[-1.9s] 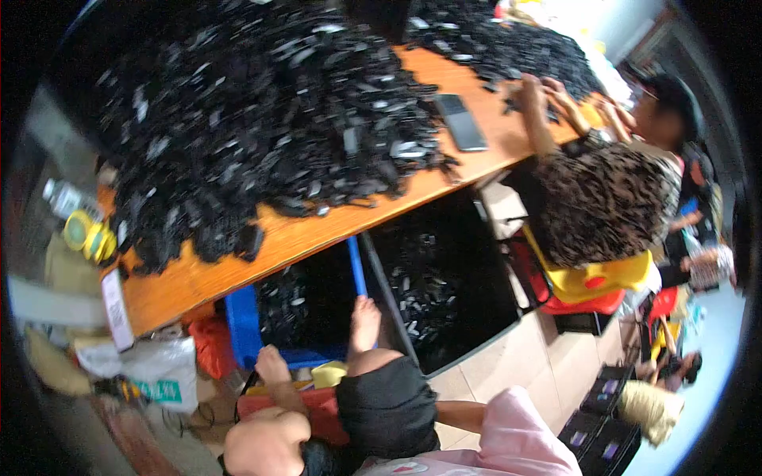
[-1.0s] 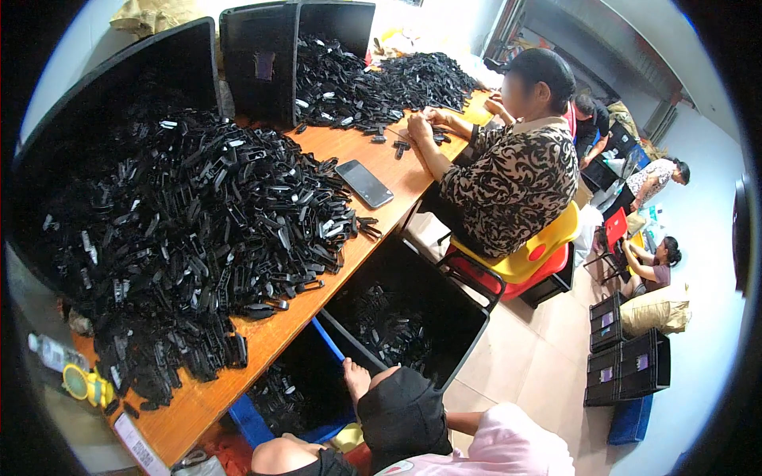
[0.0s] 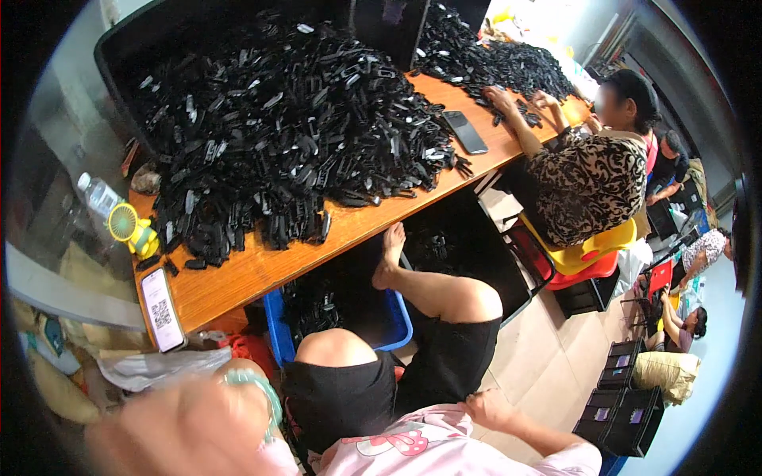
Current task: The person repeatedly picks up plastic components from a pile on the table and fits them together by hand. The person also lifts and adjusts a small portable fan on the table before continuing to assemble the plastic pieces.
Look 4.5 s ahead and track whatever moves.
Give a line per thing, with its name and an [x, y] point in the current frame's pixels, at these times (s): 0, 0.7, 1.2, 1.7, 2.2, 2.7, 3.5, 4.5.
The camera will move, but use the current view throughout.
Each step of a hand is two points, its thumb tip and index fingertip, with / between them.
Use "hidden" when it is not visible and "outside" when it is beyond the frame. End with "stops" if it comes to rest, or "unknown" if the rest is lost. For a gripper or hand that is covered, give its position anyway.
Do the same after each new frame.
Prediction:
black plastic clip base: hidden hidden [416, 182] [359, 222] [355, 253] [305, 281] [298, 269] [315, 283]
black plastic clip cover: hidden hidden hidden hidden hidden [250, 275] [257, 274] [309, 286]
left hand: [160, 446]/[166, 432] [200, 307]/[204, 297] [268, 193]/[269, 190] [248, 239]/[243, 238] [246, 256]/[242, 256] [243, 283]/[239, 287] [260, 280]/[252, 277] [317, 295]/[308, 280]
right hand: [462, 408]/[474, 407] [406, 192]/[403, 179] [405, 179]/[409, 172] [359, 232]/[353, 216] [359, 258]/[347, 245] [310, 290]/[297, 278] [300, 276]/[295, 267] [324, 297]/[308, 273]

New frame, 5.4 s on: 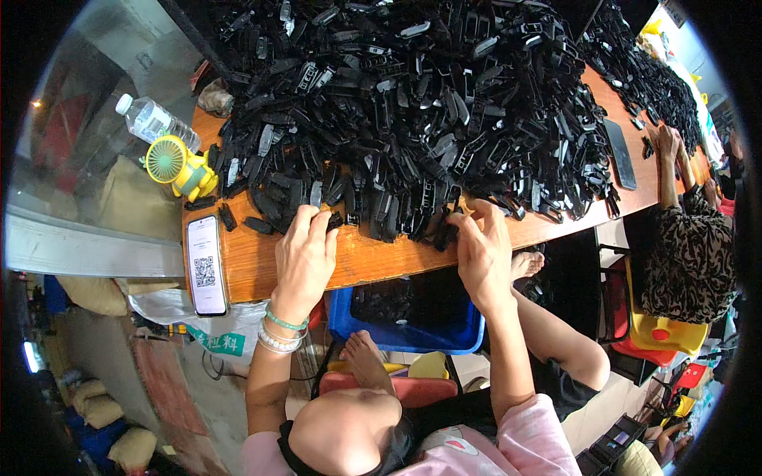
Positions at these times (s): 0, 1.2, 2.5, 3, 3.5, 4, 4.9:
black plastic clip cover: [333, 221] [445, 252] [438, 300] [429, 295] [417, 304] hidden hidden
black plastic clip base: [448, 231] [470, 235] [447, 301] [434, 297] [424, 310] hidden hidden
black plastic clip base: hidden hidden [466, 228] [466, 228] [466, 228] [475, 229] [415, 297]
black plastic clip cover: hidden hidden hidden hidden hidden [359, 233] [403, 303]
left hand: [331, 230]/[325, 213] [442, 263]/[441, 248] [429, 311]/[426, 289] [435, 307]/[432, 289] [413, 298]/[415, 280] [373, 223]/[358, 227] [417, 309]/[415, 288]
right hand: [465, 231]/[457, 217] [472, 234]/[472, 214] [447, 309]/[442, 282] [435, 309]/[435, 280] [420, 315]/[429, 297] [466, 241]/[474, 241] [420, 317]/[416, 286]

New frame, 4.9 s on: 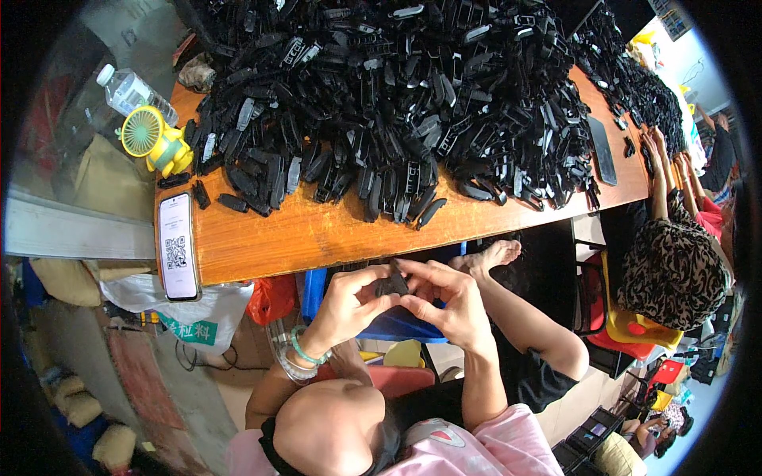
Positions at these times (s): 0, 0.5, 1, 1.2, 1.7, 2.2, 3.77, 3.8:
black plastic clip base: [399, 280] [429, 295] [398, 302] [397, 287] [399, 299] hidden hidden hidden
black plastic clip cover: [385, 287] [396, 298] [387, 301] [388, 287] [394, 292] hidden hidden hidden
black plastic clip cover: [431, 212] [431, 212] [431, 212] [431, 212] [431, 212] [429, 228] [396, 264] [395, 263]
left hand: [399, 293]/[398, 271] [404, 314]/[403, 271] [393, 313]/[393, 285] [400, 300]/[395, 263] [378, 298]/[375, 277] [304, 161]/[285, 134] [392, 276]/[385, 263] [393, 277]/[385, 265]
right hand: [402, 301]/[398, 270] [410, 306]/[410, 281] [396, 320]/[397, 292] [393, 306]/[398, 272] [398, 305]/[404, 283] [436, 234]/[448, 222] [409, 280]/[400, 248] [408, 281]/[400, 248]

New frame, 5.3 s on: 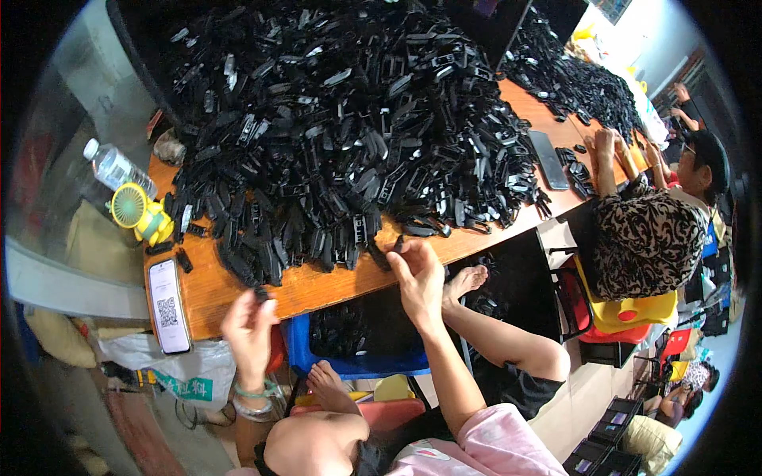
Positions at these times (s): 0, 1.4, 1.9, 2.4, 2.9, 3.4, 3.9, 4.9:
black plastic clip cover: [260, 294] [340, 320] [334, 345] hidden hidden hidden hidden hidden
black plastic clip base: [396, 246] [340, 323] [331, 350] hidden hidden hidden hidden hidden
black plastic clip base: [379, 257] [379, 257] [379, 257] [379, 257] [426, 237] [535, 371] [393, 384] [371, 340]
left hand: [267, 302]/[262, 288] [337, 328]/[328, 324] [323, 344]/[327, 337] [318, 371]/[319, 367] [338, 398]/[354, 382] [454, 347]/[466, 332] [419, 365]/[417, 345] [179, 268]/[177, 259]
right hand: [389, 252]/[398, 249] [344, 335]/[340, 310] [328, 355]/[339, 342] [390, 266]/[398, 262] [427, 247]/[429, 227] [537, 356]/[542, 336] [370, 381]/[373, 354] [368, 330]/[369, 302]

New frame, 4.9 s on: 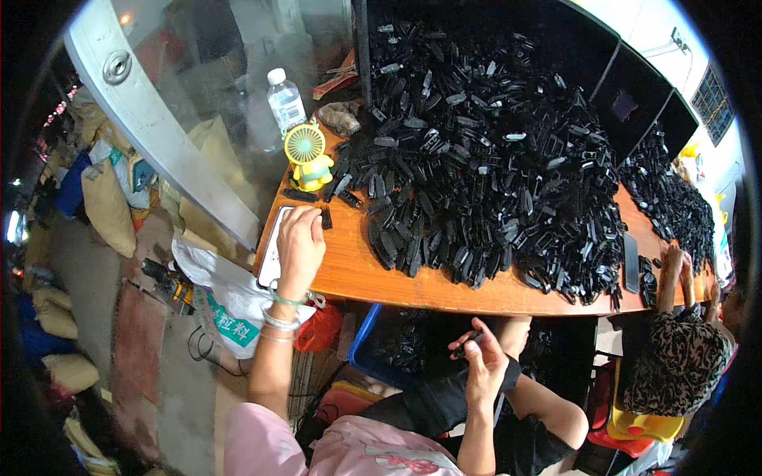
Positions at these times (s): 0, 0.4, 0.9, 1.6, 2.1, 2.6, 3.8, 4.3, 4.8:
black plastic clip base: [464, 349] [432, 346] hidden hidden hidden hidden hidden [443, 293] [437, 330]
black plastic clip cover: hidden hidden hidden hidden hidden hidden hidden [406, 298] [422, 327]
left hand: [321, 221]/[321, 213] [370, 201]/[360, 183] [364, 147]/[350, 135] [354, 166]/[351, 157] [358, 172]/[361, 155] [349, 202]/[349, 182] [329, 220]/[331, 210] [395, 298]/[409, 294] [419, 336]/[422, 320]
right hand: [464, 340]/[470, 319] [420, 353]/[429, 336] [391, 296]/[386, 276] [388, 293]/[386, 273] [387, 294]/[383, 273] [393, 289]/[390, 268] [400, 301]/[399, 280] [431, 301]/[437, 282] [433, 339]/[432, 316]

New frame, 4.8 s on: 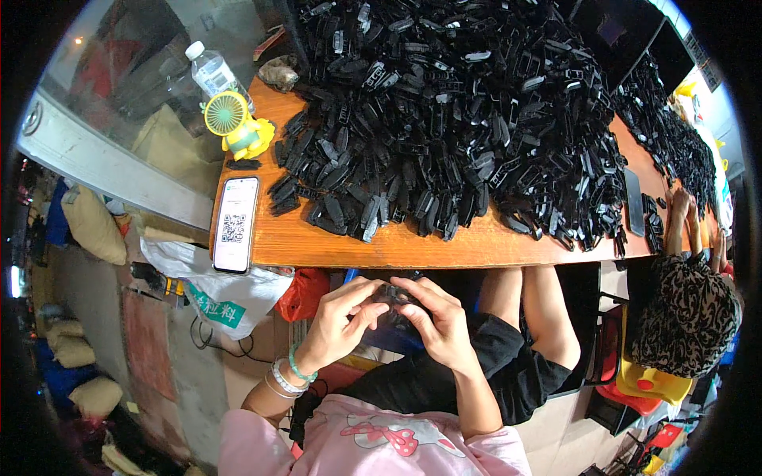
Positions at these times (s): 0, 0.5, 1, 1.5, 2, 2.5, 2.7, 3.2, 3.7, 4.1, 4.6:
black plastic clip base: [400, 297] [401, 301] [403, 315] hidden hidden hidden hidden hidden hidden hidden hidden
black plastic clip cover: [385, 294] [391, 299] [398, 310] hidden hidden hidden hidden hidden hidden hidden hidden
black plastic clip base: hidden hidden hidden hidden hidden [505, 230] [503, 232] [457, 286] [472, 274] [464, 269] [457, 249]
left hand: [382, 306]/[385, 285] [386, 306]/[384, 288] [397, 320]/[402, 296] [406, 279]/[406, 265] [448, 257]/[454, 246] [454, 234]/[462, 220] [457, 213]/[452, 210] [459, 213]/[456, 208] [316, 302]/[322, 305] [308, 314]/[311, 312] [310, 307]/[306, 300]
right hand: [399, 307]/[395, 280] [401, 316]/[399, 286] [406, 317]/[409, 296] [490, 224]/[488, 222] [466, 241]/[474, 234] [503, 242]/[509, 232] [501, 242]/[506, 234] [445, 278]/[455, 274] [459, 269]/[466, 269] [456, 273]/[462, 269] [447, 257]/[454, 253]

